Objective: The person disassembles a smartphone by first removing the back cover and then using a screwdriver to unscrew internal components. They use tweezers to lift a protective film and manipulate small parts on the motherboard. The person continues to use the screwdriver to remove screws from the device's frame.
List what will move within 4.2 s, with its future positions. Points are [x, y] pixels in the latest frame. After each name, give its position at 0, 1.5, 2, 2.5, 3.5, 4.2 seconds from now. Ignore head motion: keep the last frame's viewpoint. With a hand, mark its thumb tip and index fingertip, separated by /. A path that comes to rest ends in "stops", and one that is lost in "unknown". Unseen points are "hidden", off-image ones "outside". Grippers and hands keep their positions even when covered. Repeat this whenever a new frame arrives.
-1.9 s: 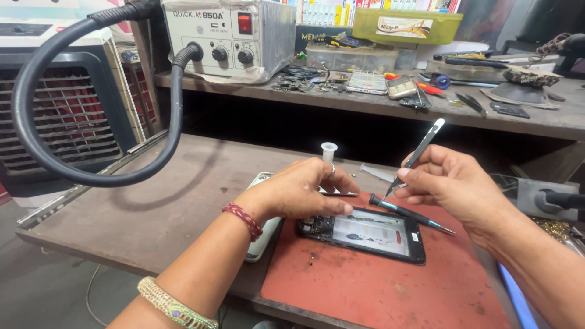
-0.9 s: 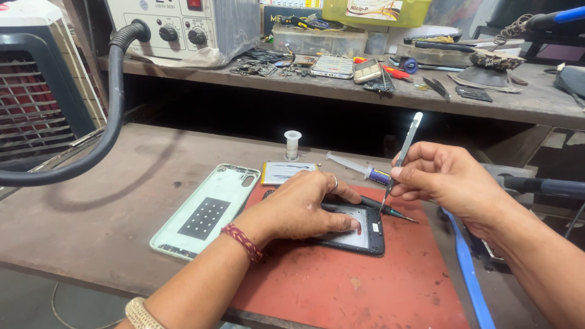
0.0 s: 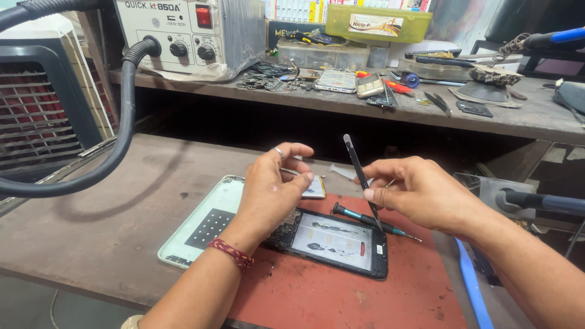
black metal tweezers: [362, 179] [316, 171] [333, 173] stops
left hand: [310, 174]/[311, 153] [265, 259]/[295, 204] [274, 224]/[289, 197] [273, 217]/[283, 202] [272, 221]/[286, 208] [272, 220]/[284, 208]
right hand: [366, 195]/[361, 177] [308, 176]/[312, 185] [319, 176]/[324, 183] [323, 175]/[328, 181] stops

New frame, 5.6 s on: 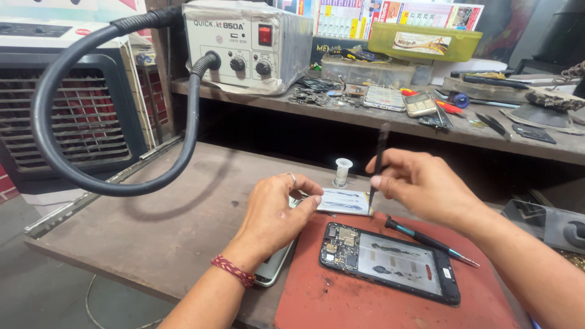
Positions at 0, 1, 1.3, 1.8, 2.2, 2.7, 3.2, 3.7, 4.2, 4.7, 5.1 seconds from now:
black metal tweezers: [378, 166] [332, 218] [326, 214] stops
black and teal precision screwdriver: [429, 240] [429, 240] [429, 240] [429, 240] [434, 238] [456, 221] [453, 226] [452, 204] [458, 207] stops
left hand: [317, 197]/[317, 191] [315, 195]/[318, 190] [320, 203]/[322, 199] [322, 204]/[325, 199] [328, 209]/[329, 202] [357, 202]/[358, 189] [418, 193]/[413, 182] [409, 220]/[406, 209] [402, 232]/[407, 226] [400, 238]/[405, 226] [401, 238]/[405, 227]
right hand: [369, 183]/[369, 174] [346, 224]/[340, 208] [377, 215]/[369, 204] [400, 221]/[395, 210] [419, 236]/[421, 229] [434, 217]/[433, 203] [435, 218]/[419, 211] [442, 219]/[438, 229] [444, 220]/[432, 214] stops

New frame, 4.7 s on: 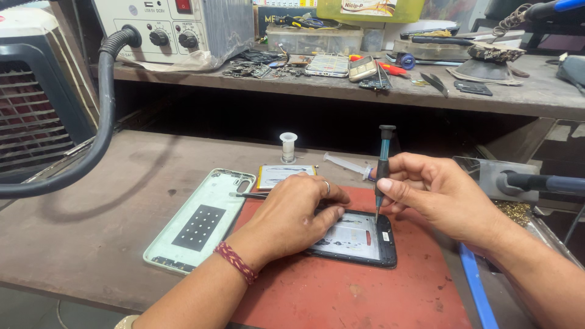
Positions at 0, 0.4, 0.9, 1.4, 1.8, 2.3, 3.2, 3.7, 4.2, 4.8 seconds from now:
black and teal precision screwdriver: [383, 172] [384, 173] [391, 170] [395, 168] [395, 169] [396, 169] [395, 169] [385, 173] [388, 170] [390, 169]
right hand: [383, 184]/[374, 183] [383, 185]/[374, 182] [390, 181]/[383, 182] [394, 180]/[386, 178] [394, 181]/[385, 179] [393, 182]/[385, 183] [394, 179]/[382, 185] [385, 188]/[380, 190] [391, 183]/[374, 187] [394, 182]/[376, 187]

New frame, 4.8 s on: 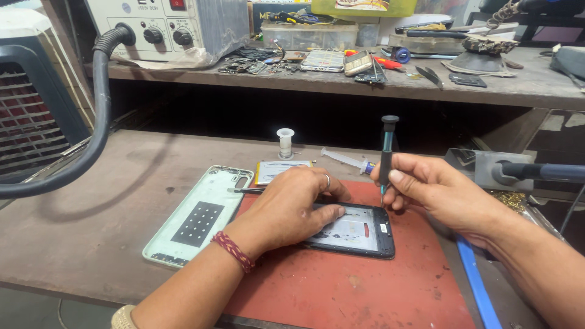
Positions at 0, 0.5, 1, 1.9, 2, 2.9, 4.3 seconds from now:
left hand: [340, 213]/[344, 200] [386, 158]/[396, 148] [394, 167]/[386, 158] [394, 159]/[396, 147] [391, 161]/[400, 152] [388, 162]/[378, 152] [386, 169]/[370, 161]
right hand: [389, 175]/[372, 181] [389, 176]/[371, 181] [388, 187]/[380, 180] [386, 184]/[375, 181] [386, 186]/[375, 171] [387, 180]/[374, 168] [380, 183]/[370, 179]

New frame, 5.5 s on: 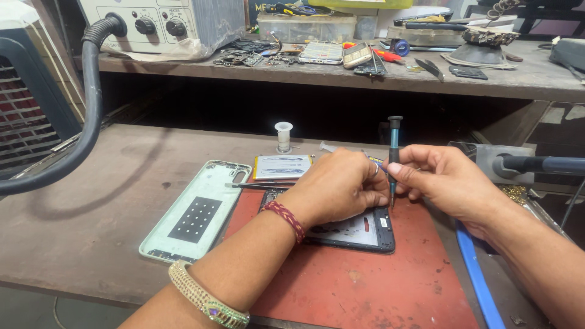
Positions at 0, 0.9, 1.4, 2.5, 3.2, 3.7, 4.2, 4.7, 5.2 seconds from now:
left hand: [382, 202]/[381, 199] [368, 196]/[372, 192] [365, 202]/[374, 195] [379, 194]/[377, 188] [383, 189]/[384, 185] [387, 196]/[381, 190] [387, 192]/[383, 189] [385, 188]/[389, 187] [384, 192]/[379, 189]
right hand: [391, 169]/[385, 175] [393, 160]/[386, 166] [391, 161]/[382, 163] [392, 163]/[377, 160] [396, 163]/[383, 147] [391, 162]/[380, 155] [398, 159]/[380, 151] [395, 164]/[380, 144] [393, 162]/[383, 153]

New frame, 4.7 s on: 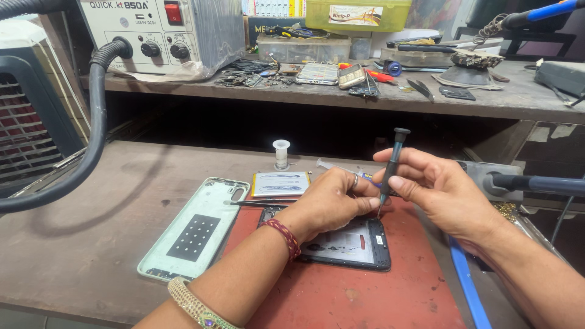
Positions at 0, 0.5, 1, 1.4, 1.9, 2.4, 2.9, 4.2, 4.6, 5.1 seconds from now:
black and teal precision screwdriver: [389, 173] [396, 171] [392, 171] [390, 172] [395, 172] [394, 172] [395, 173] [394, 173] [389, 181] [386, 187]
left hand: [381, 204]/[386, 203] [380, 208]/[375, 205] [372, 218]/[375, 213] [386, 208]/[394, 207] [383, 209]/[381, 204] [368, 214]/[376, 209] [361, 203]/[369, 197] [362, 219]/[361, 214] stops
right hand: [391, 180]/[375, 161] [389, 179]/[379, 170] [396, 178]/[380, 156] [393, 177]/[378, 172] [388, 179]/[379, 173] [397, 176]/[382, 155] [397, 179]/[384, 158] [394, 176]/[385, 161] [389, 186]/[380, 171] [386, 193]/[377, 177]

